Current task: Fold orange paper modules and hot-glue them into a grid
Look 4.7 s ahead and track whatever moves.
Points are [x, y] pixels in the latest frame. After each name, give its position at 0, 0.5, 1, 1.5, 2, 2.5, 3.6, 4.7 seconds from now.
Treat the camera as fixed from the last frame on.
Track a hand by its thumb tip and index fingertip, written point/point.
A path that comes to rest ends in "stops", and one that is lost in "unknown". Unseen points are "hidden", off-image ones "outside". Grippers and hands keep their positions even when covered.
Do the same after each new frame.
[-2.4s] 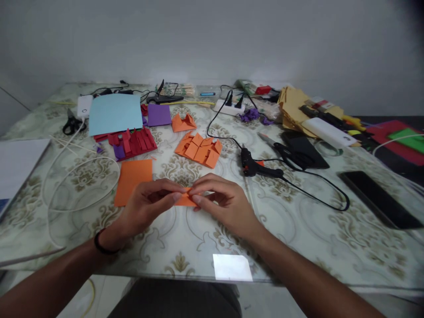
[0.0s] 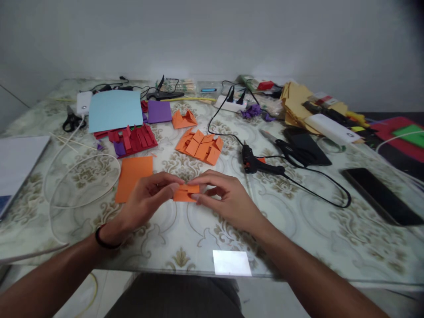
small folded orange paper module: [186, 193] [188, 196] [187, 220] [188, 194] [182, 192] [179, 202] [169, 188] [168, 190]
large black-handled scissors: [286, 148] [286, 148] [286, 148] [286, 148] [286, 148] [290, 149] hidden [197, 202]
left hand: [181, 186]/[185, 185] [185, 190]/[185, 192] [190, 214]/[188, 201] [184, 190]/[173, 201] [182, 190]/[172, 196] [180, 189]/[171, 201] [172, 185]/[178, 196] [175, 182]/[168, 199]
right hand: [191, 193]/[186, 187] [191, 189]/[195, 195] [191, 204]/[187, 212] [262, 142]/[255, 140] [303, 149]/[308, 152] [301, 148]/[303, 148] unknown

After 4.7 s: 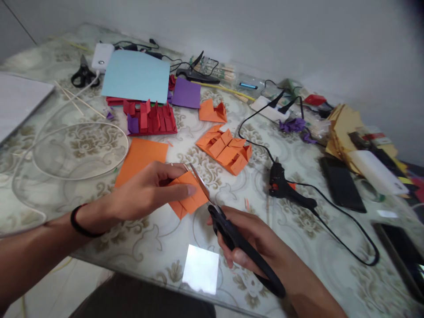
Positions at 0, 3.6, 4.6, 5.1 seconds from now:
small folded orange paper module: [187, 195] [186, 192] [200, 192] [211, 205]
large black-handled scissors: [224, 223] [220, 219] [310, 158] [338, 165]
left hand: [200, 188]/[184, 206] [190, 171]/[180, 191] [199, 190]/[183, 205] [203, 196]/[216, 209]
right hand: [227, 255]/[205, 227] [215, 238]/[204, 221] [311, 161]/[313, 160] [218, 203]/[215, 200]

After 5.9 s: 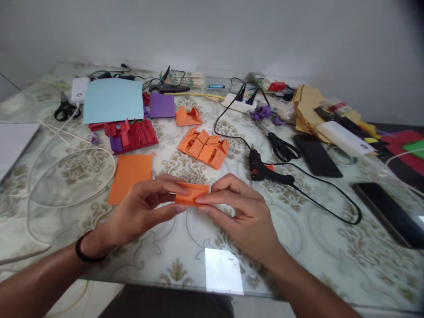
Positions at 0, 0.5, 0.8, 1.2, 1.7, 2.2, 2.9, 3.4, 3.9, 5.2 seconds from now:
small folded orange paper module: [191, 194] [190, 193] [191, 196] [193, 198] [191, 195] [190, 201] [191, 215] [190, 206] [189, 211] [187, 201]
left hand: [184, 207]/[191, 197] [183, 199]/[179, 203] [181, 200]/[178, 200] [187, 209]/[191, 204] [184, 206]/[186, 200] [185, 203]/[189, 202] [185, 207]/[186, 213] [183, 203]/[179, 205] [185, 205]/[185, 214] [181, 205]/[188, 204]
right hand: [199, 204]/[194, 202] [196, 198]/[201, 201] [195, 197]/[205, 198] [198, 197]/[209, 193] [197, 204]/[196, 198] [194, 201]/[192, 202] [195, 206]/[194, 211] [192, 200]/[196, 202] [190, 204]/[188, 197] [196, 204]/[193, 208]

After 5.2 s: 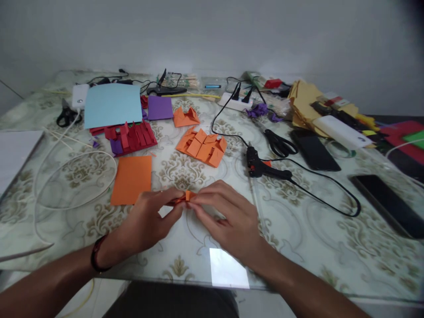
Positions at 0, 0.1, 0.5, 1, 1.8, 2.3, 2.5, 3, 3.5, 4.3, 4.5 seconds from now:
left hand: [181, 202]/[187, 202] [177, 200]/[187, 196] [174, 200]/[176, 181] [174, 203]/[175, 206] [183, 194]/[178, 207] [188, 200]/[182, 211] [187, 198]/[179, 210] [186, 202]/[182, 191] [181, 202]/[189, 200] [179, 198]/[184, 204] [174, 194]/[181, 200]
right hand: [195, 201]/[191, 204] [194, 201]/[190, 195] [194, 203]/[187, 203] [198, 204]/[194, 205] [192, 195]/[197, 191] [183, 203]/[196, 211] [183, 201]/[197, 209] [189, 196]/[189, 194] [192, 198]/[193, 202] [203, 193]/[204, 195] [205, 191]/[207, 194]

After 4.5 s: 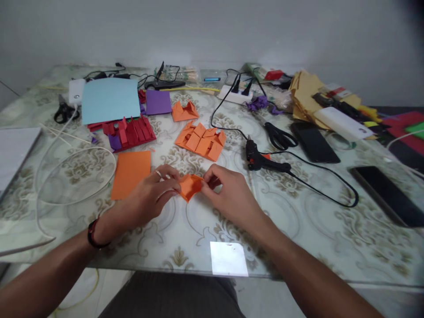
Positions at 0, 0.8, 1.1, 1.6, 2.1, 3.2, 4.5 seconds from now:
small folded orange paper module: [190, 186] [193, 199] [192, 199] [189, 188] [188, 189] [186, 217] [190, 203]
left hand: [173, 188]/[180, 194] [174, 199]/[183, 208] [172, 200]/[183, 210] [167, 192]/[182, 197] [174, 189]/[181, 189] [174, 213]/[184, 221] [180, 197]/[187, 195]
right hand: [203, 184]/[205, 188] [198, 188]/[202, 195] [196, 190]/[198, 195] [194, 192]/[186, 181] [193, 196]/[196, 200] [193, 215]/[190, 213] [196, 196]/[195, 198]

